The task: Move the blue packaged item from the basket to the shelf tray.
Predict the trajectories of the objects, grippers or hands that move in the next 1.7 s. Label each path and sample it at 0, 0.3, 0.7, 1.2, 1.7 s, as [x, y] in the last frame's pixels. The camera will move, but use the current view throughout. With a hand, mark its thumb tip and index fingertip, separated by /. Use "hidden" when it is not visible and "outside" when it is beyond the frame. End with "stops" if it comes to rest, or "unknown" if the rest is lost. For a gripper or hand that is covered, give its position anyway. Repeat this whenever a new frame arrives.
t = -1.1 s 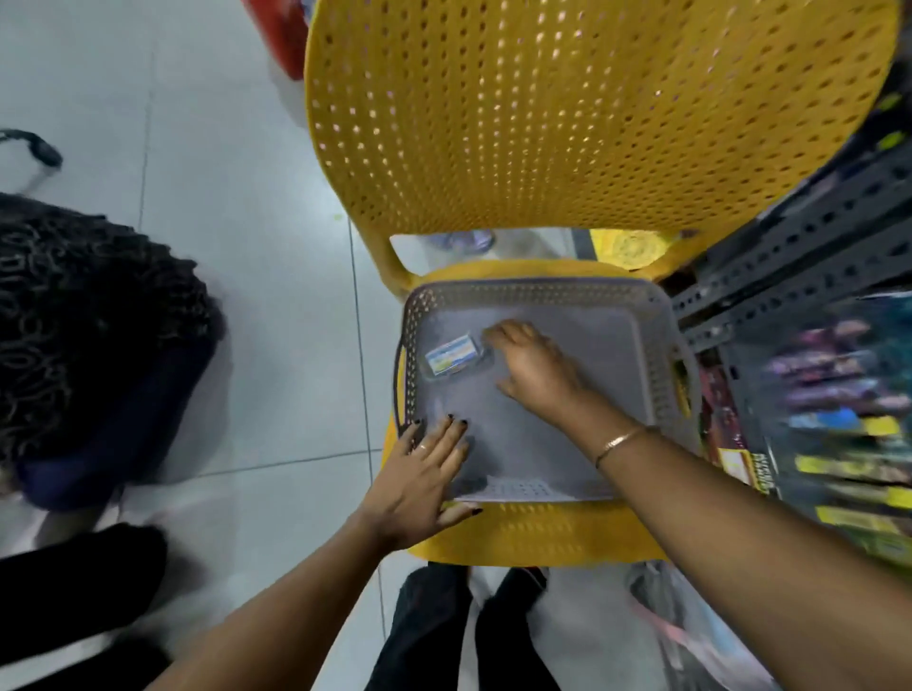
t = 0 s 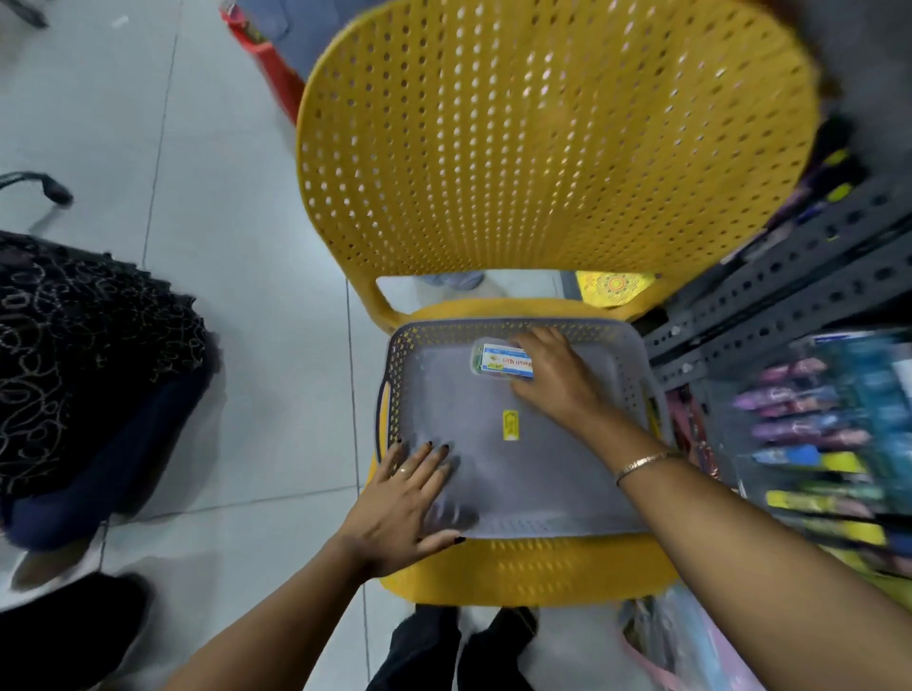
small clear packet with blue and white label: [502, 359] [703, 264] hidden hidden hidden
left hand: [463, 529]/[445, 465] [587, 434]/[552, 351] unknown
right hand: [518, 377]/[514, 342] [700, 293]/[717, 241] unknown

